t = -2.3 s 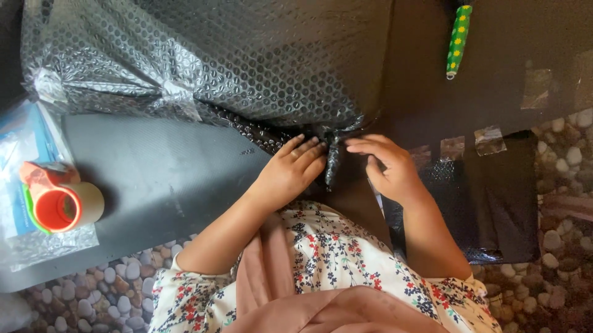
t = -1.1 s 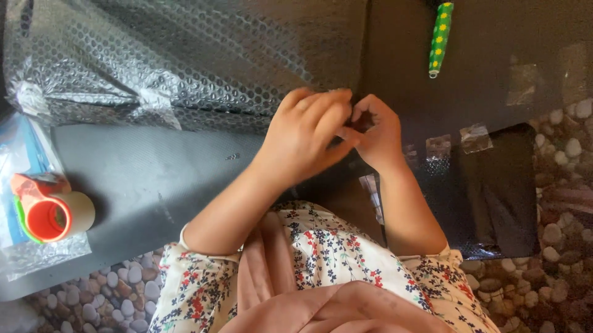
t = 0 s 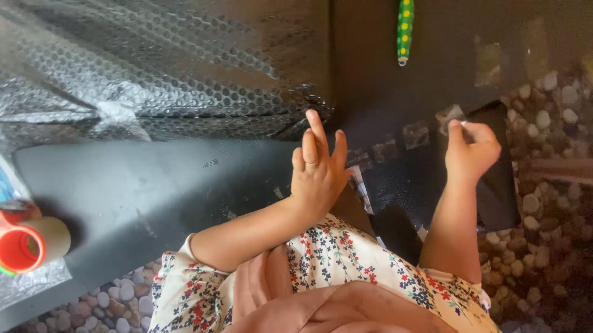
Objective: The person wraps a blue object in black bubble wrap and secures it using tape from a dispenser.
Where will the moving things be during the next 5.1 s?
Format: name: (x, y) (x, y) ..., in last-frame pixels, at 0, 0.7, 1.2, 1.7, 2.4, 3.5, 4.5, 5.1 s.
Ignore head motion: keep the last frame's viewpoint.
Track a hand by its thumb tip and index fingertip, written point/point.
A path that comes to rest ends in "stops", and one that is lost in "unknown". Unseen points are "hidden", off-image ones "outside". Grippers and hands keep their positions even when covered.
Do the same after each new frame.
black bubble-wrapped package: (162, 65) (135, 66) (135, 63) (138, 71) (118, 118) (152, 97) (165, 94) (169, 99)
strip of clear brownish tape: (450, 117) (275, 134) (282, 126) (287, 118) hidden hidden hidden hidden
left hand: (351, 169)/(343, 133) (349, 169)/(344, 142) (344, 155)/(337, 140) (254, 200)/(253, 194) (170, 263)/(127, 243) (90, 242)/(7, 236) (44, 215)/outside (229, 165)/(226, 165)
right hand: (455, 123)/(458, 125) (292, 139)/(300, 128) (280, 137)/(266, 118) (298, 115)/(284, 67) (246, 229)/(230, 204) (257, 259)/(224, 228) (356, 84)/(357, 56) (283, 202)/(265, 189)

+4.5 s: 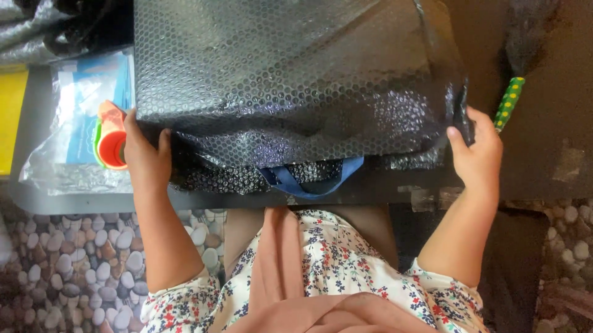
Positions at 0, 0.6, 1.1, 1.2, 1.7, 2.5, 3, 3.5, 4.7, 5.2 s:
black bubble-wrapped package: (296, 79) (299, 83) (291, 78) (295, 75) (288, 75) (301, 72) (293, 74) (302, 71) (315, 65) (310, 62)
left hand: (161, 130)/(130, 110) (318, 154)/(318, 153) (282, 134)/(283, 128) (278, 129)/(274, 130) (323, 178)/(309, 181) (315, 155)/(309, 157) (310, 137)/(307, 141) (307, 140)/(311, 127) (309, 165)/(293, 137) (288, 110)/(293, 103)
right hand: (454, 131)/(465, 109) (346, 205)/(337, 188) (347, 151)/(344, 135) (352, 94)/(363, 70) (395, 63)/(407, 28) (397, 148)/(384, 143) (386, 60)/outside (367, 72)/(379, 27) (324, 116)/(323, 115) (324, 117)/(318, 107)

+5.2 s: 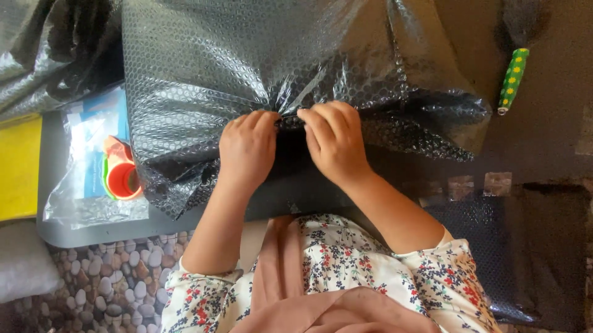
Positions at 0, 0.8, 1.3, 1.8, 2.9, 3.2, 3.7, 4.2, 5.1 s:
black bubble-wrapped package: (287, 74) (283, 76) (287, 79) (284, 77) (270, 80) (268, 82) (267, 83) (274, 82) (270, 73)
strip of clear brownish tape: (498, 183) (498, 183) (498, 183) (498, 183) (508, 186) (517, 182) (347, 146) (297, 113) (351, 92)
left hand: (271, 125)/(276, 117) (276, 147)/(267, 105) (263, 125)/(264, 114) (291, 127)/(285, 109) (292, 130)/(276, 105) (293, 134)/(277, 108) (293, 133)/(280, 109) (291, 133)/(280, 110) (197, 144)/(167, 118)
right hand: (306, 127)/(298, 119) (290, 146)/(279, 106) (293, 144)/(282, 100) (347, 77)/(332, 80) (511, 192)/(516, 191) (527, 192)/(525, 192) (353, 124)/(368, 121) (302, 111)/(297, 103) (297, 104)/(280, 76)

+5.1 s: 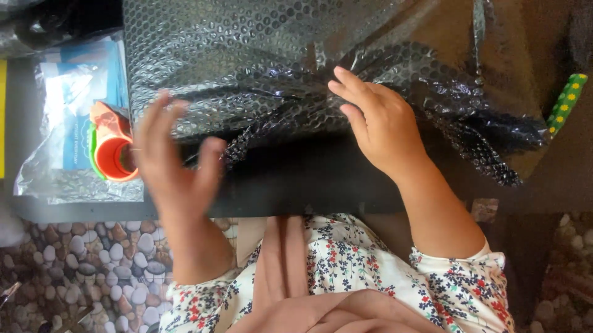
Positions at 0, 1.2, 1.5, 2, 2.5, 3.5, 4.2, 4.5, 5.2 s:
black bubble-wrapped package: (324, 65) (362, 75) (359, 81) (359, 81) (358, 82) (357, 73) (357, 76) (327, 80) (351, 80)
strip of clear brownish tape: (484, 210) (484, 210) (484, 210) (484, 210) (484, 210) (484, 210) (484, 210) (484, 210) (496, 215)
left hand: (230, 144)/(196, 108) (227, 210)/(229, 200) (219, 212)/(220, 216) (271, 202)/(253, 187) (262, 204)/(278, 178) (237, 169)/(220, 162) (239, 177)/(235, 161) (238, 173)/(235, 157) (235, 177)/(235, 163)
right hand: (347, 106)/(338, 71) (280, 184)/(272, 186) (295, 200)/(276, 191) (296, 209)/(288, 213) (281, 214)/(286, 221) (301, 157)/(292, 151) (429, 184)/(428, 162) (509, 228)/(530, 225) (500, 217)/(502, 222)

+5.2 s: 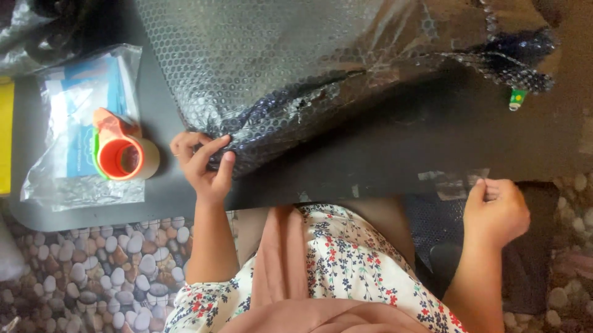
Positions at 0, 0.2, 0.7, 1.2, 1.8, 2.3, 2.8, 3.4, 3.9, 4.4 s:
black bubble-wrapped package: (324, 51) (324, 48) (321, 44) (315, 39) (318, 38) (332, 41) (274, 45) (281, 52) (293, 47) (286, 51)
strip of clear brownish tape: (478, 178) (483, 171) (260, 157) (230, 140) (234, 137) hidden hidden hidden hidden hidden
left hand: (228, 150)/(227, 138) (227, 150)/(227, 139) (228, 152)/(227, 140) (235, 156)/(230, 141) (236, 158)/(227, 143) (268, 146)/(270, 123) (233, 125)/(183, 71) (369, 170)/(380, 134) (419, 177)/(385, 98) (395, 178)/(405, 153)
right hand: (484, 181)/(486, 186) (494, 179)/(489, 180) (255, 151)/(266, 141) (251, 145)/(207, 108) (254, 154)/(237, 133) (441, 114)/(440, 111) (433, 179)/(411, 165) (425, 185)/(424, 177) (427, 189)/(423, 172) (435, 184)/(426, 171)

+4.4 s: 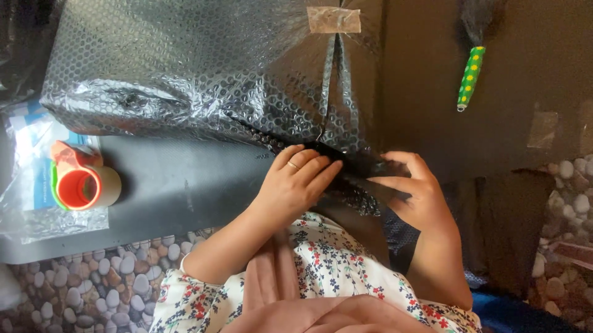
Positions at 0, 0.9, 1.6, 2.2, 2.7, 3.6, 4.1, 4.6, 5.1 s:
black bubble-wrapped package: (218, 72) (215, 76) (204, 83) (204, 75) (226, 92) (213, 103) (213, 101) (204, 100) (203, 97)
strip of clear brownish tape: (390, 186) (390, 186) (390, 186) (390, 186) (390, 186) (390, 187) (393, 151) (337, 131) (337, 132)
left hand: (337, 186)/(343, 161) (306, 191)/(313, 187) (362, 151)/(359, 146) (363, 154)/(358, 141) (358, 162)/(362, 134) (361, 153)/(355, 132) (354, 155)/(360, 128) (357, 156)/(359, 148) (356, 184)/(390, 186)
right hand: (385, 188)/(371, 177) (357, 175)/(350, 161) (338, 171)/(349, 153) (353, 132)/(372, 133) (440, 165)/(449, 164) (401, 197)/(403, 200) (406, 147)/(429, 141) (341, 133)/(346, 120) (345, 137)/(343, 108)

